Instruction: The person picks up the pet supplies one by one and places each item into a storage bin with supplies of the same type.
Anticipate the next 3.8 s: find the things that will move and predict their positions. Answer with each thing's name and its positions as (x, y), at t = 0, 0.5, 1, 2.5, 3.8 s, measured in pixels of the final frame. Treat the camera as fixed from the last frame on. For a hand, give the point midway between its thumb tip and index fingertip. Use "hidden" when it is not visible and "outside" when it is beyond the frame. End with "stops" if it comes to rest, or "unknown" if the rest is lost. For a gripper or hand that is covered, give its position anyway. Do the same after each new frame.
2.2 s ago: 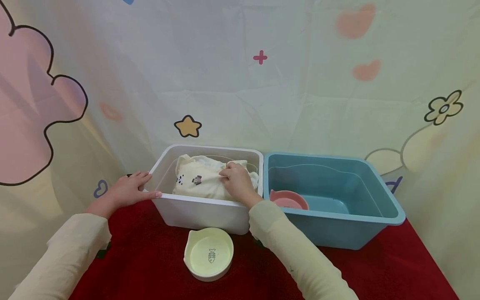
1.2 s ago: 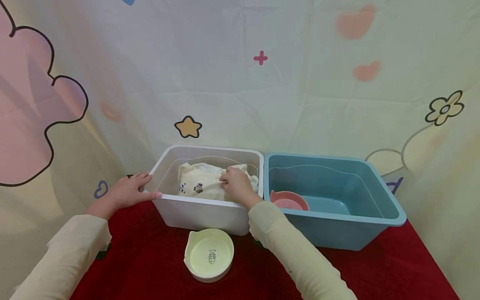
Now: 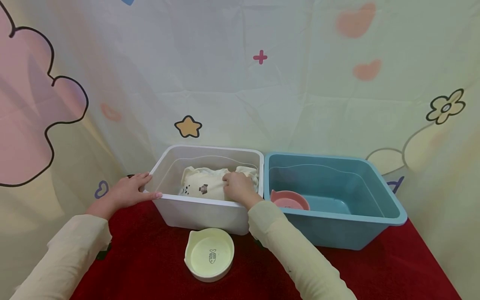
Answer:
right hand: (228, 180) (226, 181) (225, 182) (226, 182) (228, 198)

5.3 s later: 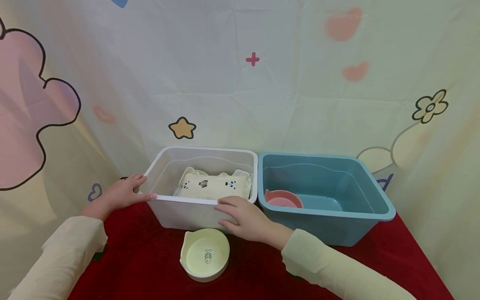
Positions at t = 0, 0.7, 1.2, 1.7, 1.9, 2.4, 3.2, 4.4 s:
right hand: (221, 212) (216, 223) (215, 230) (216, 238) (217, 240) (217, 244) (220, 241) (224, 236)

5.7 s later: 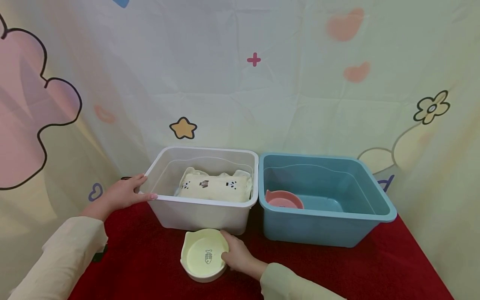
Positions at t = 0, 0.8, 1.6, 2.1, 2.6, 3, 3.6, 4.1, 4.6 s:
pale yellow cat-eared pet bowl: (205, 255) (205, 255) (207, 260) (212, 260) (215, 261) (219, 261) (224, 260) (228, 258) (232, 254)
right hand: (227, 236) (228, 235) (229, 238) (233, 237) (234, 237) (238, 236) (242, 235) (244, 232) (249, 228)

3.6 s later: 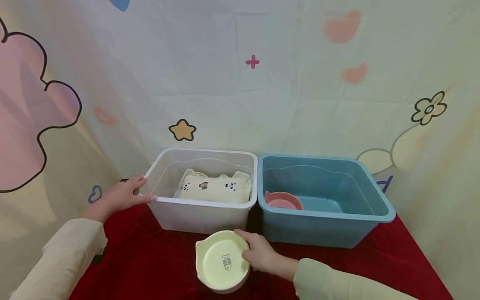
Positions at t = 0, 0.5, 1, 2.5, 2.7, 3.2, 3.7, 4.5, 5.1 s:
pale yellow cat-eared pet bowl: (223, 262) (228, 259) (231, 255) (242, 249) (245, 245) (249, 243) (253, 235) (261, 224) (266, 218)
right hand: (241, 236) (244, 233) (248, 229) (258, 221) (260, 218) (264, 216) (267, 209) (276, 199) (282, 194)

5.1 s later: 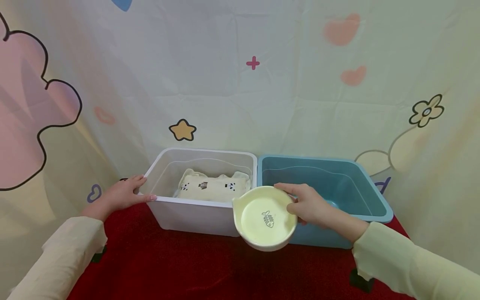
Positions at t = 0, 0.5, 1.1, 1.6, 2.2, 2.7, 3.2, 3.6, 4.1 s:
pale yellow cat-eared pet bowl: (265, 217) (273, 211) (280, 204) (282, 202) (284, 198) (285, 195) (288, 191) (290, 186) (292, 184)
right hand: (281, 194) (289, 189) (295, 183) (296, 181) (298, 177) (298, 174) (301, 170) (303, 167) (304, 165)

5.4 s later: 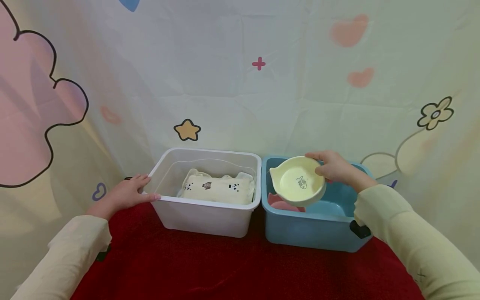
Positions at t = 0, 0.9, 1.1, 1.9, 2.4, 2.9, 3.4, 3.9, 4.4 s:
pale yellow cat-eared pet bowl: (299, 181) (301, 180) (303, 180) (308, 179) (311, 178) (314, 180) (316, 181) stops
right hand: (309, 162) (311, 161) (312, 161) (316, 161) (319, 162) (321, 164) (323, 164) stops

